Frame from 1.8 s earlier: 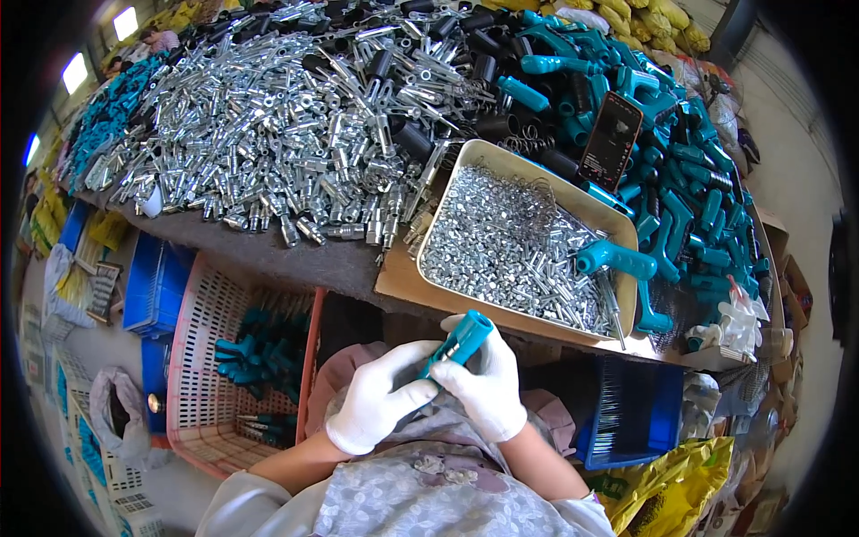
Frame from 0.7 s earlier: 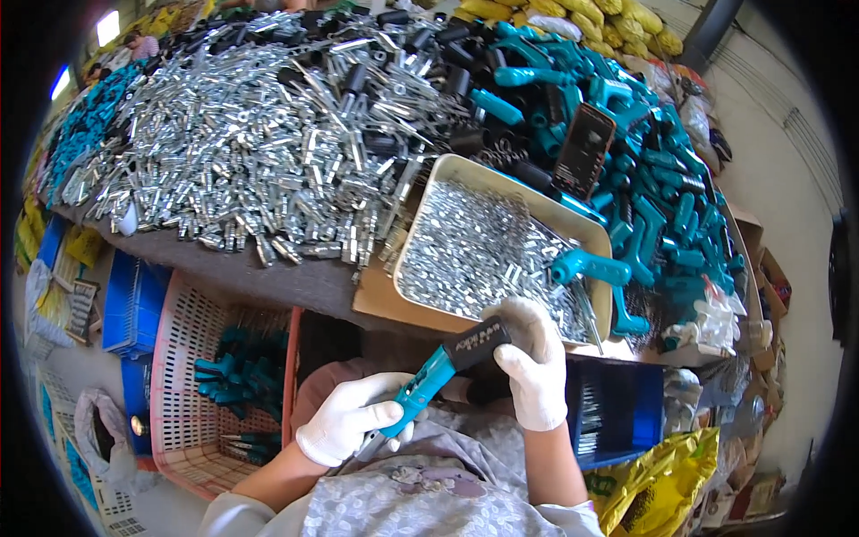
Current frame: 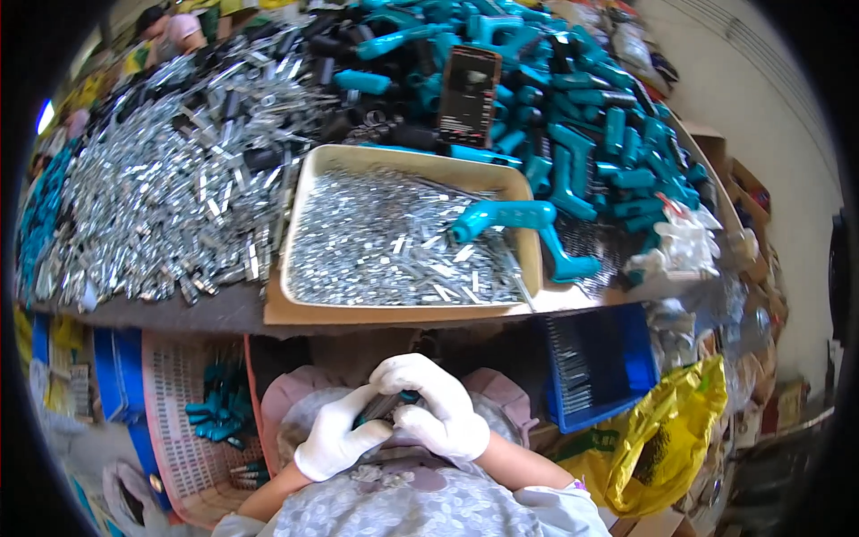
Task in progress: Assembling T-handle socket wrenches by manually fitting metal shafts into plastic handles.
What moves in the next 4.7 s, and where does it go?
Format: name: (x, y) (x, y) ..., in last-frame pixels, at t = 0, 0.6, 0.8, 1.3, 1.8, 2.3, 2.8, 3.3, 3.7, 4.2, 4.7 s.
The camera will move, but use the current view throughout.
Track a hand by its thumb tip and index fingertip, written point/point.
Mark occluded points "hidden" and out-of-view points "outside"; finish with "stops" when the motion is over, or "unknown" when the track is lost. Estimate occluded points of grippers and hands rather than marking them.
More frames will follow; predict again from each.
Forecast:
teal tube housing with metal shaft: (383, 407) (381, 418) (380, 418) (374, 419) (376, 423) (374, 421) (376, 419) (362, 417) (350, 416) (346, 421) (336, 423)
black grip sleeve: (399, 400) (401, 407) (401, 407) (396, 407) (402, 407) (399, 403) (410, 405) (391, 399) (379, 397) (376, 402) (366, 404)
teal pistol-grip handle: (501, 216) (501, 216) (501, 216) (501, 216) (501, 216) (501, 216) (501, 216) (485, 217) (494, 220) (477, 326) (434, 368)
left hand: (394, 430)/(382, 383) (407, 434)/(391, 391) (408, 434)/(391, 390) (405, 435)/(388, 389) (410, 434)/(394, 389) (406, 433)/(390, 387) (413, 438)/(404, 382) (404, 432)/(388, 376) (393, 431)/(376, 375) (388, 437)/(367, 378) (377, 440)/(364, 387)
right hand: (395, 416)/(387, 383) (579, 243)/(592, 242) (580, 242)/(590, 241) (589, 239)/(598, 240) (618, 222)/(622, 215) (635, 206)/(626, 208) (431, 390)/(434, 382) (493, 232)/(495, 203) (505, 232)/(503, 203) (489, 339)/(487, 289) (453, 389)/(445, 322)

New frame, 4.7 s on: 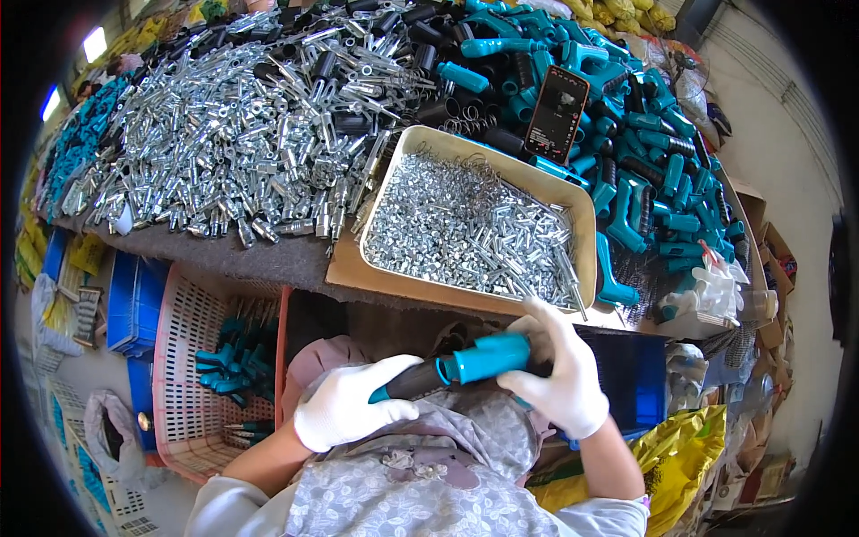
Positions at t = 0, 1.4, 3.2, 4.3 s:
teal tube housing with metal shaft: (381, 393) (333, 372) (354, 384) (410, 366)
black grip sleeve: (416, 380) (357, 362) (393, 400) hidden
teal pistol-grip handle: (494, 356) (424, 342) (452, 420) (496, 386)
left hand: (419, 417)/(417, 363) (370, 392)/(367, 366) (364, 373)/(369, 365) (345, 316)/(345, 305)
right hand: (513, 376)/(514, 314) (479, 385)/(463, 360) (406, 377)/(395, 397) (395, 378)/(397, 334)

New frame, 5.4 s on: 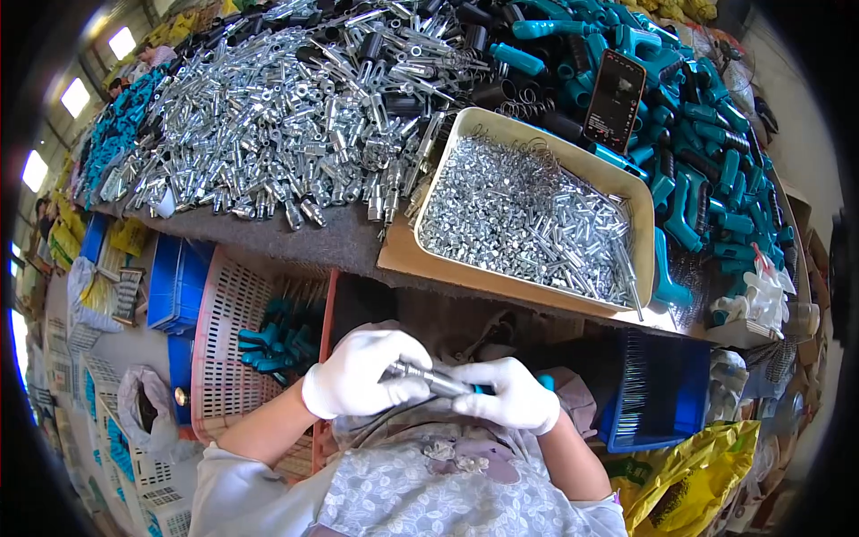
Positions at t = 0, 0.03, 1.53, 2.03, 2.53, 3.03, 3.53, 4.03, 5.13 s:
teal tube housing with metal shaft: (476, 391) (476, 393) (487, 400) (492, 393) (483, 393) (479, 391) (486, 396) (480, 359) (487, 372)
black grip sleeve: hidden hidden hidden hidden hidden hidden hidden (448, 374) (473, 380)
teal pistol-grip handle: (544, 384) (541, 385) (550, 387) (556, 384) (556, 387) (558, 387) (551, 381) (408, 393) hidden
metal nozzle tip: (407, 372) (405, 375) (433, 393) (437, 376) (438, 386) (414, 370) (434, 387) (510, 346) hidden
left hand: (424, 385)/(418, 364) (423, 384)/(417, 364) (428, 405)/(439, 386) (431, 393)/(444, 383) (422, 395)/(434, 379) (421, 389)/(432, 364) (435, 394)/(444, 368) (414, 409)/(430, 371) (474, 383)/(472, 358)
right hand: (454, 409)/(445, 385) (452, 409)/(445, 383) (464, 416)/(459, 401) (466, 408)/(462, 380) (458, 407)/(456, 376) (453, 407)/(454, 377) (463, 413)/(461, 388) (531, 326)/(517, 332) (461, 344)/(469, 346)

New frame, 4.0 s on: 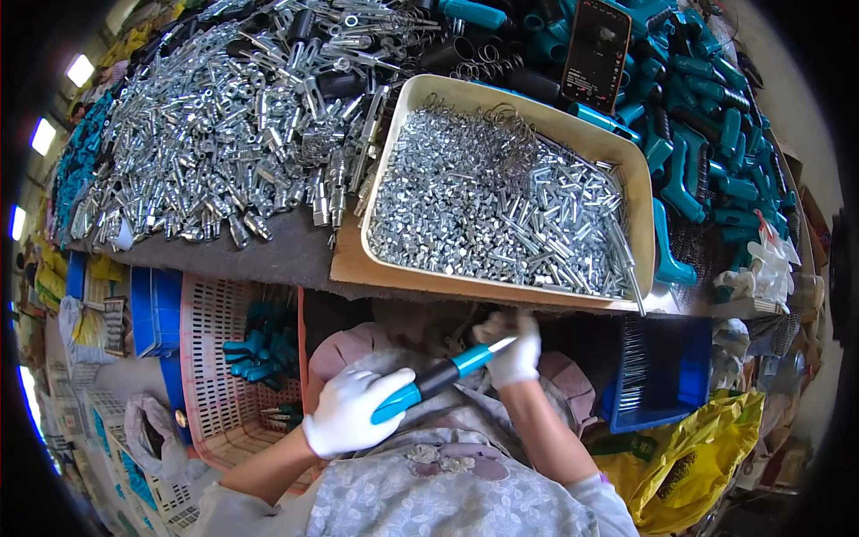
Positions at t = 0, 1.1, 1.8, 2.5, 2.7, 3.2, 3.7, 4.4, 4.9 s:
teal tube housing with metal shaft: (471, 360) (485, 356) hidden hidden hidden (244, 290) hidden hidden hidden
black grip sleeve: (438, 379) (471, 366) hidden hidden hidden (224, 307) hidden hidden hidden
teal pistol-grip handle: (396, 403) hidden hidden hidden hidden (194, 338) hidden hidden hidden
metal nozzle tip: (503, 344) hidden hidden hidden hidden (265, 273) hidden hidden hidden
metal socket shaft: hidden hidden hidden hidden hidden hidden hidden (315, 57) (314, 222)
left hand: (405, 418)/(416, 379) (469, 377)/(466, 350) (459, 367)/(450, 350) (462, 366)/(457, 353) (456, 364)/(453, 344) (197, 352)/(197, 340) (292, 323)/(302, 315) (338, 94)/(327, 85) (308, 225)/(300, 168)
right hand: (527, 310)/(512, 318) (457, 325)/(465, 325) (450, 322)/(447, 318) (461, 319)/(460, 316) (468, 311)/(464, 307) (503, 345)/(489, 342) (488, 351)/(472, 348) (383, 159)/(381, 158) (363, 14)/outside

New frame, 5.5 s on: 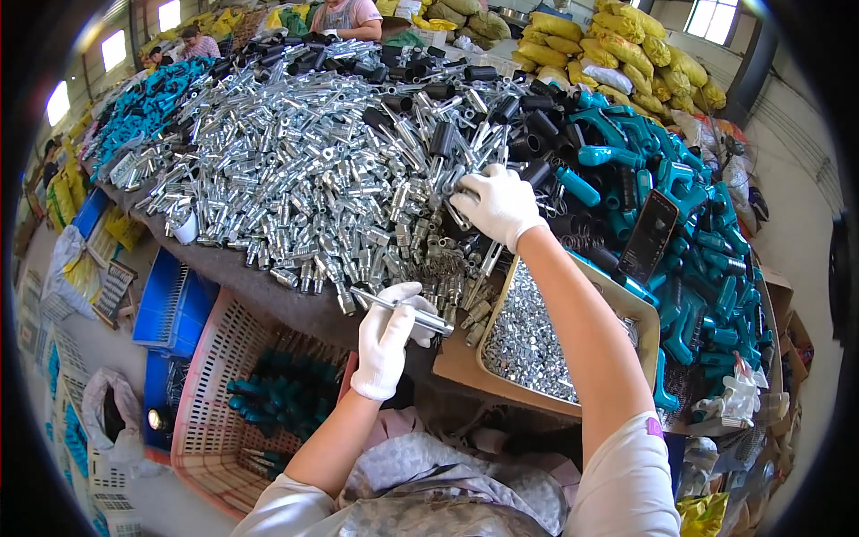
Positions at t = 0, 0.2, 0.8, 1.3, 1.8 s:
metal socket shaft: (407, 311) (412, 315) (421, 318) (427, 335) (416, 328)
bunch of metal rods: (470, 181) (466, 214) (445, 218) stops
bunch of metal rods: hidden hidden hidden (425, 109) (463, 150)
left hand: (407, 305)/(416, 285) (425, 313)/(426, 291) (438, 323)/(436, 300) (447, 342)/(441, 311) (439, 334)/(433, 305)
right hand: (455, 199)/(465, 189) (460, 229)/(468, 210) (480, 209)/(485, 196) (427, 125)/(435, 118) (453, 178)/(463, 176)

